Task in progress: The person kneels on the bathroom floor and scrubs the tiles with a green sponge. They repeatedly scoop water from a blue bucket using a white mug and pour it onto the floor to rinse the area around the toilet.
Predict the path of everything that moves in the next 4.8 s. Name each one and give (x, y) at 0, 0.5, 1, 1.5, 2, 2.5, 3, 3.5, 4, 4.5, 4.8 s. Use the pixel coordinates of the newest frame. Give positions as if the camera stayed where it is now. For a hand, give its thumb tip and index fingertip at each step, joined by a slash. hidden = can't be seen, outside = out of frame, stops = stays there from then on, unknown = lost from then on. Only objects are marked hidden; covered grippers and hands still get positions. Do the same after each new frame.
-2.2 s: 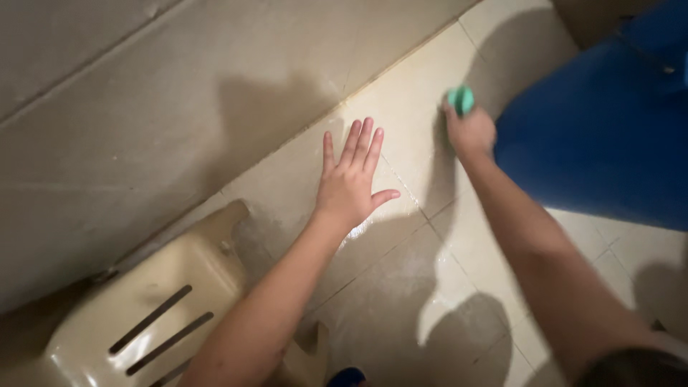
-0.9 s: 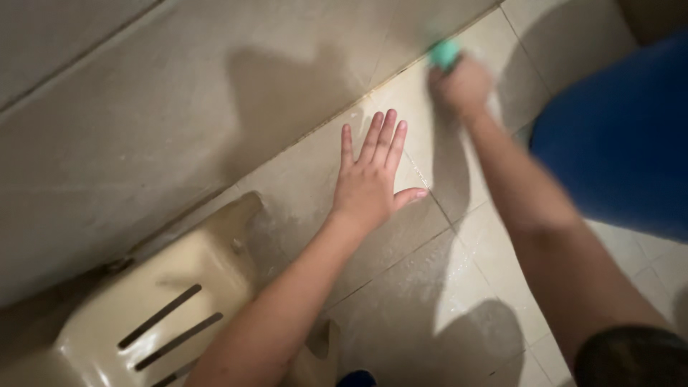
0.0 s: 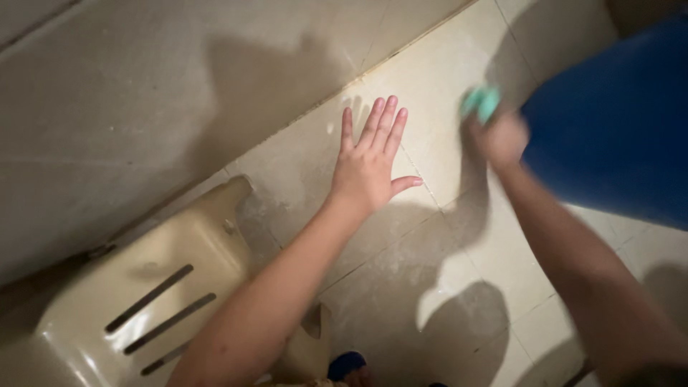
green scrub brush: (480, 105) (445, 144) (408, 187) (303, 166) (363, 267) (390, 227) (431, 158) (497, 72) (514, 92) (511, 92) (413, 64)
left hand: (420, 183)/(401, 110) (415, 188)/(400, 111) (406, 193)/(390, 115) (408, 157)/(382, 94) (404, 160)/(387, 102) (415, 165)/(402, 109) (423, 169)/(411, 113) (427, 171)/(417, 114) (424, 172)/(416, 114) (426, 163)/(416, 103) (396, 166)/(395, 108)
right hand: (463, 132)/(482, 128) (442, 163)/(451, 151) (408, 201)/(427, 196) (326, 198)/(343, 184) (373, 263)/(377, 249) (412, 241)/(413, 232) (426, 175)/(443, 174) (480, 77)/(494, 93) (495, 88)/(510, 113) (495, 96)/(512, 107) (406, 81)/(425, 82)

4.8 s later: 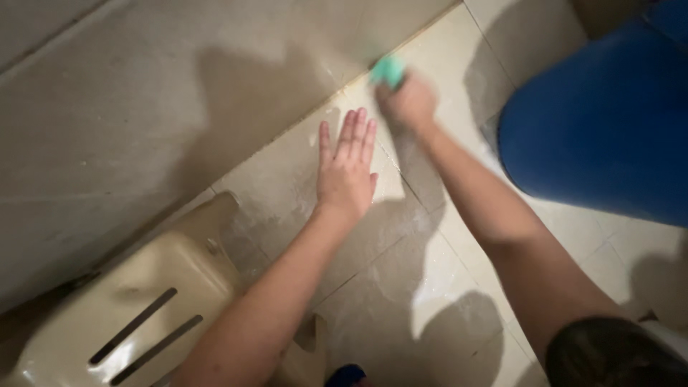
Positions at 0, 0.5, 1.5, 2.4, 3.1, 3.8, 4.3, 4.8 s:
green scrub brush: (388, 73) (388, 159) (582, 254) (651, 364) outside outside outside (618, 301)
left hand: (375, 175)/(370, 119) (375, 180)/(368, 120) (462, 299)/(472, 249) (680, 359)/outside (685, 356)/outside (682, 333)/outside (673, 306)/outside outside
right hand: (383, 89)/(402, 89) (393, 157)/(407, 147) (572, 259)/(579, 264) (654, 366)/(637, 382) outside outside outside (617, 300)/(620, 297)

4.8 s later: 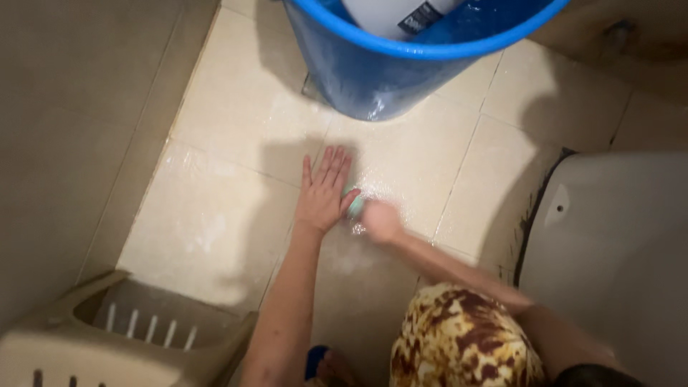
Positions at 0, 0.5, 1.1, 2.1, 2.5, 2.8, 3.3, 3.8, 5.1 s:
green scrub brush: (355, 203) (375, 157) (448, 137) (313, 71) (254, 42) (256, 178) (248, 293) (294, 182) (358, 157)
left hand: (359, 192)/(346, 155) (339, 200)/(339, 139) (247, 194)/(213, 147) (260, 168)/(219, 132) (250, 164)/(213, 130) (235, 165)/(204, 135) (206, 188)/(174, 164) (268, 223)/(248, 188) (332, 218)/(329, 171)
right hand: (346, 205)/(362, 198) (372, 167)/(385, 166) (435, 149)/(454, 149) (290, 161)/(294, 157) (250, 56)/(270, 52) (263, 186)/(269, 168) (257, 281)/(261, 272) (295, 183)/(305, 174) (359, 173)/(366, 155)

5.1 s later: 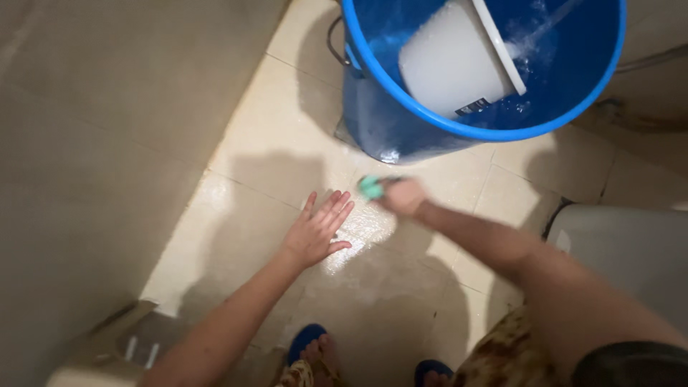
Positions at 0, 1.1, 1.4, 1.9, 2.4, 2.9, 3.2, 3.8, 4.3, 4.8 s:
green scrub brush: (372, 188) (513, 210) (392, 229) (412, 241) (419, 189) (481, 180) (494, 275) (505, 253) (474, 304) (473, 301)
left hand: (351, 248)/(350, 203) (408, 244)/(430, 203) (407, 235)/(428, 195) (403, 238)/(424, 198) (406, 234)/(430, 195) (389, 238)/(409, 198) (399, 243)/(420, 202) (415, 248)/(438, 210) (418, 254)/(447, 216) (480, 249)/(520, 218)
right hand: (373, 203)/(379, 187) (500, 205)/(500, 222) (386, 245)/(398, 241) (407, 251)/(416, 242) (410, 208)/(421, 202) (471, 183)/(481, 197) (483, 273)/(493, 280) (498, 246)/(504, 258) (467, 298)/(475, 311) (464, 298)/(476, 299)

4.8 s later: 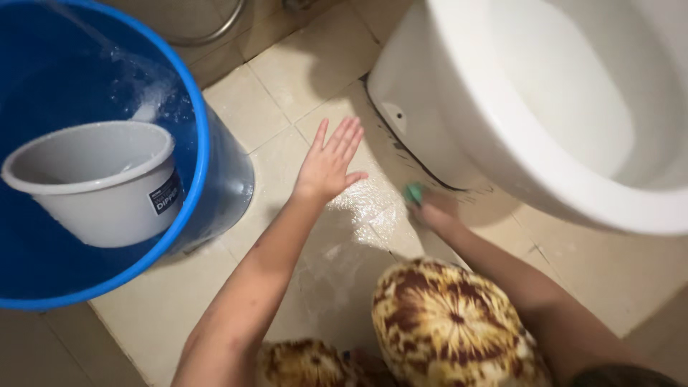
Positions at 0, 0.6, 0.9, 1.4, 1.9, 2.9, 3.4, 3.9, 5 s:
green scrub brush: (414, 196) (418, 139) (434, 167) (439, 132) (438, 143) (344, 198) (333, 190) (357, 197) (393, 194)
left hand: (366, 176)/(359, 128) (360, 158)/(343, 111) (361, 165)/(344, 121) (398, 191)/(389, 143) (396, 195)/(386, 149) (254, 207)/(281, 154) (254, 211)/(289, 172) (228, 194)/(274, 163) (248, 180)/(279, 134)
right hand: (407, 203)/(415, 191) (421, 162)/(431, 155) (437, 170)/(440, 162) (433, 152)/(442, 145) (434, 162)/(444, 153) (349, 215)/(355, 195) (345, 206)/(342, 193) (366, 208)/(363, 196) (380, 204)/(400, 199)

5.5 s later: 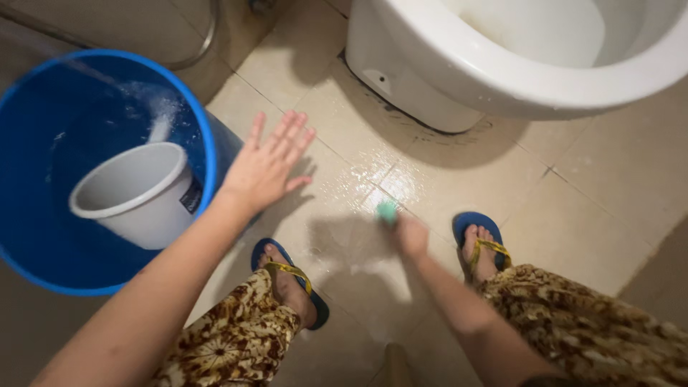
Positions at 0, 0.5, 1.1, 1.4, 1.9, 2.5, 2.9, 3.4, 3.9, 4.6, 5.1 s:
green scrub brush: (387, 213) (364, 248) (468, 163) (517, 299) (441, 227) (416, 161) (557, 226) (372, 179) (357, 214) (450, 159) (358, 122)
left hand: (311, 181)/(313, 128) (370, 229)/(373, 170) (400, 210)/(405, 131) (413, 229)/(426, 172) (444, 226)/(452, 177) (399, 220)/(399, 172) (381, 214)/(378, 167) (371, 222)/(367, 175) (370, 213)/(358, 169) (355, 213)/(341, 169) (357, 197)/(338, 155)
right hand: (384, 216)/(391, 216) (368, 258)/(375, 255) (467, 180)/(482, 155) (501, 292)/(521, 309) (434, 233)/(451, 230) (433, 171)/(444, 169) (533, 226)/(546, 232) (400, 180)/(402, 173) (369, 224)/(365, 213) (440, 159)/(446, 154) (356, 118)/(372, 102)

